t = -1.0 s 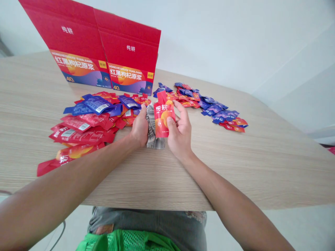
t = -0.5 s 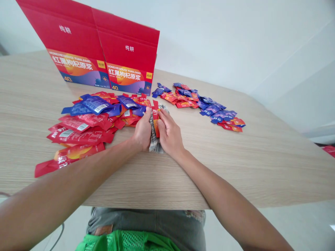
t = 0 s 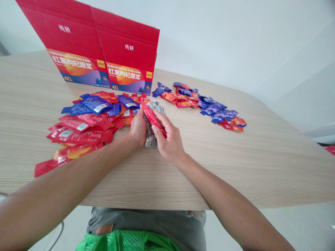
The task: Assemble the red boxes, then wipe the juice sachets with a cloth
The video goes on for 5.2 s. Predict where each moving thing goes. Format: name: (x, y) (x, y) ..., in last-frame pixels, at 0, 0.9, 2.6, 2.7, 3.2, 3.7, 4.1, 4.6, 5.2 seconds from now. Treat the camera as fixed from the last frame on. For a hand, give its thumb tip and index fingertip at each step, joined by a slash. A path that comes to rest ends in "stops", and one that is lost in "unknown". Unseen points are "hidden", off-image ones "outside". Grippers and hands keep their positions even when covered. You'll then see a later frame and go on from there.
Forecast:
grey striped cloth: (152, 127) (154, 118) (157, 140) (158, 130) stops
red juice sachet: (153, 120) (149, 118) (98, 99) stops
blue juice sachet: (223, 116) (223, 116) (223, 116) (223, 116) (223, 116) (223, 116) (219, 115) (209, 118) (191, 122)
left hand: (144, 102)/(157, 107) (147, 107)/(157, 108) (154, 109)/(162, 110) (153, 108)/(163, 111) (153, 109)/(163, 110) (154, 108)/(164, 109) (155, 109)/(164, 109) (156, 109)/(164, 110) (156, 109)/(165, 112)
right hand: (152, 125)/(146, 109) (147, 129)/(145, 117) (126, 94)/(123, 81) (158, 96)/(158, 82) (201, 120)/(204, 120) (212, 115)/(224, 113) (213, 116)/(223, 117) (202, 122)/(205, 125) (177, 121)/(188, 118)

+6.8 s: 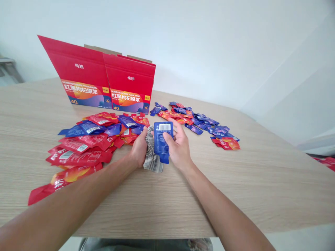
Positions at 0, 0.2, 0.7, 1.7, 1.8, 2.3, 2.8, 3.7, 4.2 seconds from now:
grey striped cloth: (152, 153) (155, 158) (155, 139) (150, 149) (150, 148) (156, 154) (157, 146) (158, 149) (160, 149)
blue juice sachet: (163, 139) (159, 143) (150, 141) (151, 139) (150, 140) (148, 120) (138, 120) (124, 121) (124, 121)
red juice sachet: (229, 142) (229, 142) (229, 142) (229, 142) (229, 142) (229, 142) (229, 142) (217, 139) (196, 129)
left hand: (148, 128)/(161, 130) (150, 131)/(163, 132) (142, 129)/(153, 132) (142, 128)/(153, 130) (142, 127)/(152, 130) (150, 130)/(159, 130) (152, 131)/(152, 130) (155, 130)/(164, 132) (155, 130)/(164, 134)
right hand: (162, 133)/(164, 118) (160, 135)/(162, 123) (144, 149)/(146, 132) (147, 144)/(146, 135) (146, 146)/(144, 137) (150, 125)/(139, 114) (114, 124)/(113, 125) (212, 139)/(222, 136) (200, 129)/(198, 131)

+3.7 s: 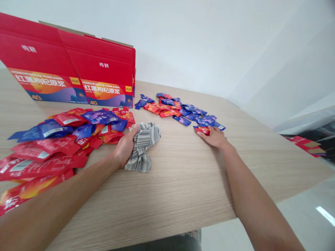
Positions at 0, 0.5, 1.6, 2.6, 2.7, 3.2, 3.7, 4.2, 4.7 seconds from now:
grey striped cloth: (142, 146) (144, 146) (139, 155) (137, 155) (138, 155) (137, 151) (137, 151) (143, 148) hidden
red juice sachet: (203, 130) (181, 122) (143, 135) (130, 136) (140, 136) (133, 135) (135, 142) (133, 118) (104, 111)
left hand: (137, 126)/(148, 127) (137, 126)/(148, 129) (135, 125)/(149, 125) (128, 124)/(147, 122) (131, 123)/(149, 122) (129, 124)/(143, 126) (130, 124)/(146, 125) (133, 126)/(147, 127) unknown
right hand: (199, 130)/(209, 126) (186, 121)/(185, 123) (153, 130)/(149, 121) (141, 142)/(134, 125) (150, 135)/(147, 120) (136, 141)/(135, 132) (144, 135)/(137, 132) (140, 110)/(142, 113) (113, 113)/(115, 114)

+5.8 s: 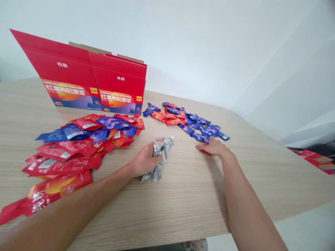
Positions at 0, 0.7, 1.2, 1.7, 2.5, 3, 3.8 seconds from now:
grey striped cloth: (159, 158) (155, 156) (154, 154) (146, 159) (147, 157) stops
red juice sachet: hidden (200, 151) (178, 146) (146, 134) (148, 138) (150, 139) (151, 139)
left hand: (165, 159)/(169, 143) (166, 151)/(164, 148) (164, 147)/(161, 146) (146, 132)/(157, 133) (138, 131)/(156, 131) (141, 130)/(157, 131) (143, 126)/(158, 132)

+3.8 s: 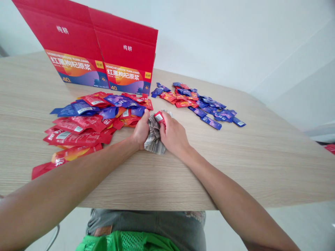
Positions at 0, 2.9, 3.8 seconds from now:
grey striped cloth: (154, 136) (160, 135) (161, 133)
red juice sachet: (160, 119) (114, 93) (114, 93)
blue juice sachet: (211, 123) (211, 123) (196, 120)
right hand: (161, 123)/(157, 111) (152, 92)/(153, 85) (196, 125)/(198, 121)

